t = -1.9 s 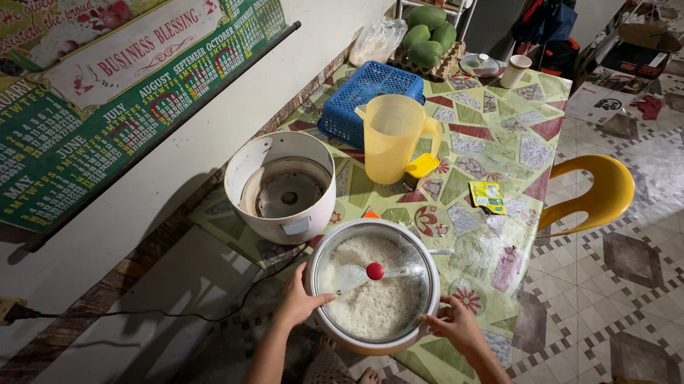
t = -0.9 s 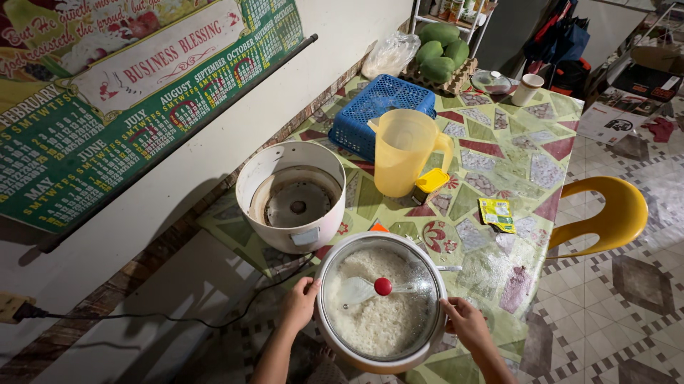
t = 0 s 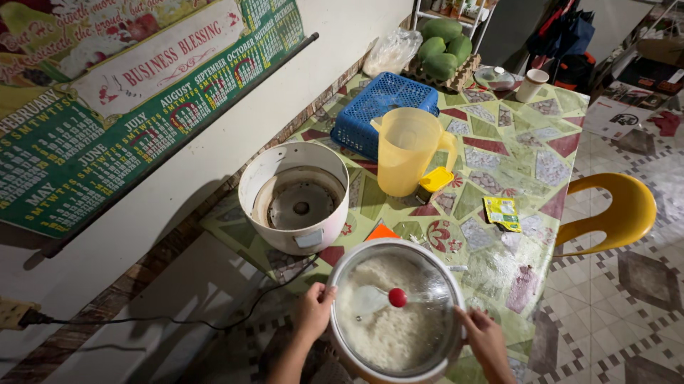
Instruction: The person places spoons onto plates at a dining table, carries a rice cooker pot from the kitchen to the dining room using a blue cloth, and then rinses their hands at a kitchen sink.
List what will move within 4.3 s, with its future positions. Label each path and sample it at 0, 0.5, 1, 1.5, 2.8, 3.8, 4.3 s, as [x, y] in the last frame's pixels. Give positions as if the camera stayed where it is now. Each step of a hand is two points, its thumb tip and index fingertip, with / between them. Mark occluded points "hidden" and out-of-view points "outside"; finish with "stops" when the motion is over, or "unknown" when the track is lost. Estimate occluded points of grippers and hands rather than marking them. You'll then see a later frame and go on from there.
rice cooker pot with glass lid: [394, 310] [432, 331] [439, 340] [408, 316] [375, 278] hidden hidden
left hand: [334, 287]/[328, 294] [369, 297]/[357, 302] [378, 302]/[367, 311] [345, 278]/[340, 288] [322, 257]/[323, 253] outside unknown
right hand: [458, 312]/[453, 320] [502, 344]/[503, 357] [509, 354]/[507, 368] [473, 327]/[469, 334] [338, 262]/[334, 255] outside unknown

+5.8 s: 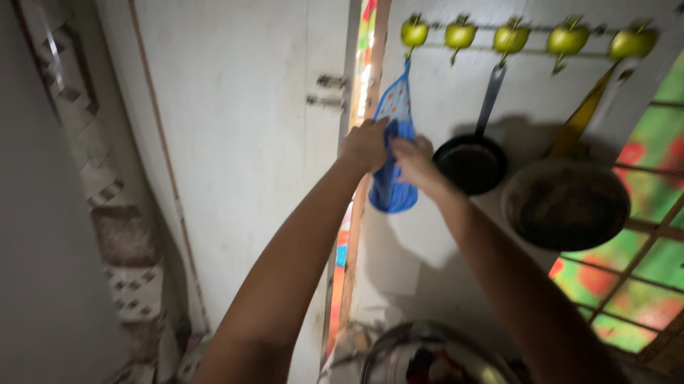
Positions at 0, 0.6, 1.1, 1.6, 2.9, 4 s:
blue cloth: [393, 165] [388, 135] [399, 92] [430, 115] hidden hidden
left hand: [386, 153]/[387, 121] [368, 146]/[365, 120] [382, 124]/[373, 109] [434, 88]/[442, 80] unknown
right hand: [394, 147]/[392, 141] [396, 132]/[404, 120] [411, 81]/[423, 36] [450, 106]/[462, 67] unknown

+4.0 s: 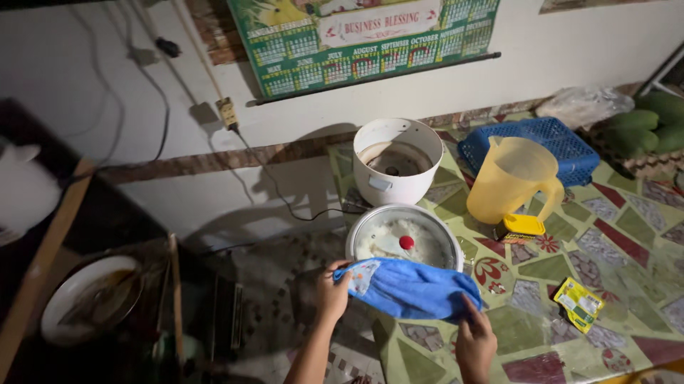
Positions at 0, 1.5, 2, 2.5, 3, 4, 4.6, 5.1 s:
rice cooker pot with glass lid: [405, 245] [405, 245] [405, 265] [403, 265] [414, 282] outside outside outside
blue cloth: [411, 289] [384, 212] [412, 223] [411, 225] [419, 242] outside outside outside
left hand: [349, 271]/[349, 263] [351, 194]/[347, 199] [377, 213]/[378, 207] [375, 217]/[368, 216] [378, 239]/[370, 238] outside outside outside
right hand: [462, 320]/[466, 297] [429, 220]/[427, 210] [451, 226]/[460, 234] [447, 237]/[457, 240] [460, 250]/[469, 251] outside outside outside

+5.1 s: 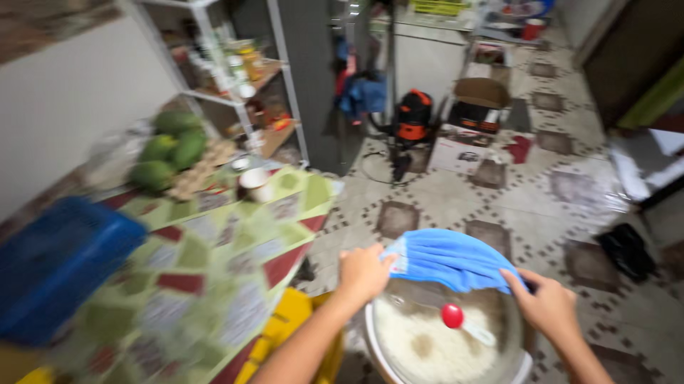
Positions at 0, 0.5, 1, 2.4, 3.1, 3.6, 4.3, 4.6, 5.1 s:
rice cooker pot with glass lid: [447, 322] [517, 218] [545, 138] [671, 59] outside outside outside outside outside
blue cloth: [449, 260] [524, 163] [559, 96] outside outside outside outside outside outside
left hand: [396, 257]/[382, 258] [480, 160]/[464, 168] [524, 88]/[509, 95] [670, 14]/[657, 21] outside outside outside outside outside
right hand: [505, 276]/[516, 273] [569, 171]/[573, 175] [597, 101]/[605, 104] outside outside outside outside outside outside

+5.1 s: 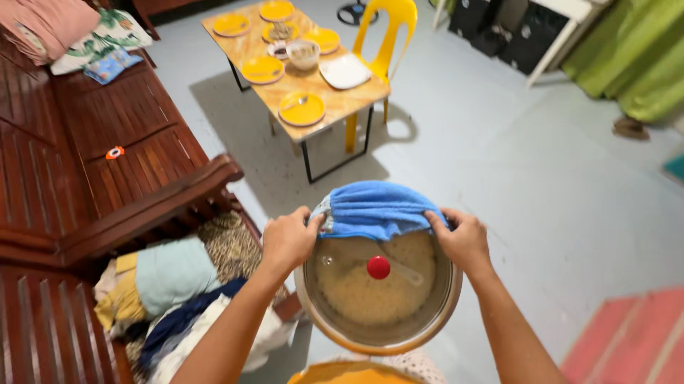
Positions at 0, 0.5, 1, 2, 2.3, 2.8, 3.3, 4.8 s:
rice cooker pot with glass lid: [377, 276] [374, 170] [295, 118] [220, 46] [208, 35] [213, 34] [223, 40] [229, 40]
blue cloth: [374, 210] [356, 120] [272, 79] [208, 14] [200, 4] [209, 8] [222, 17] [258, 22]
left hand: [322, 215]/[310, 220] [319, 136]/[309, 147] [242, 92]/[236, 105] [179, 16]/[176, 27] [174, 5]/[171, 14] [187, 6]/[184, 13] [202, 14]/[199, 20] [209, 15]/[210, 26]
right hand: [429, 213]/[437, 215] [393, 106]/[397, 107] [299, 62]/[306, 66] [230, 7]/[240, 14] outside/[228, 6] [226, 5]/[235, 12] [237, 15]/[245, 23] [269, 12]/[264, 19]

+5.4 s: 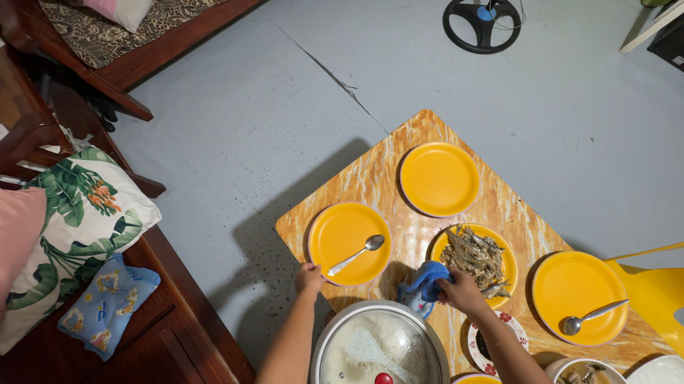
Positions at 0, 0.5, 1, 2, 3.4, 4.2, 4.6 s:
blue cloth: [423, 287] [399, 277] [398, 283] [395, 277] outside outside outside
yellow plate with spoon: [348, 243] [337, 232] stops
left hand: [320, 262]/[317, 262] [337, 252]/[324, 239] [369, 283]/[379, 281] [363, 260]/[369, 254] outside outside outside
right hand: [438, 280]/[436, 276] [417, 269]/[424, 270] [425, 300]/[409, 291] [434, 277]/[433, 278] outside outside outside

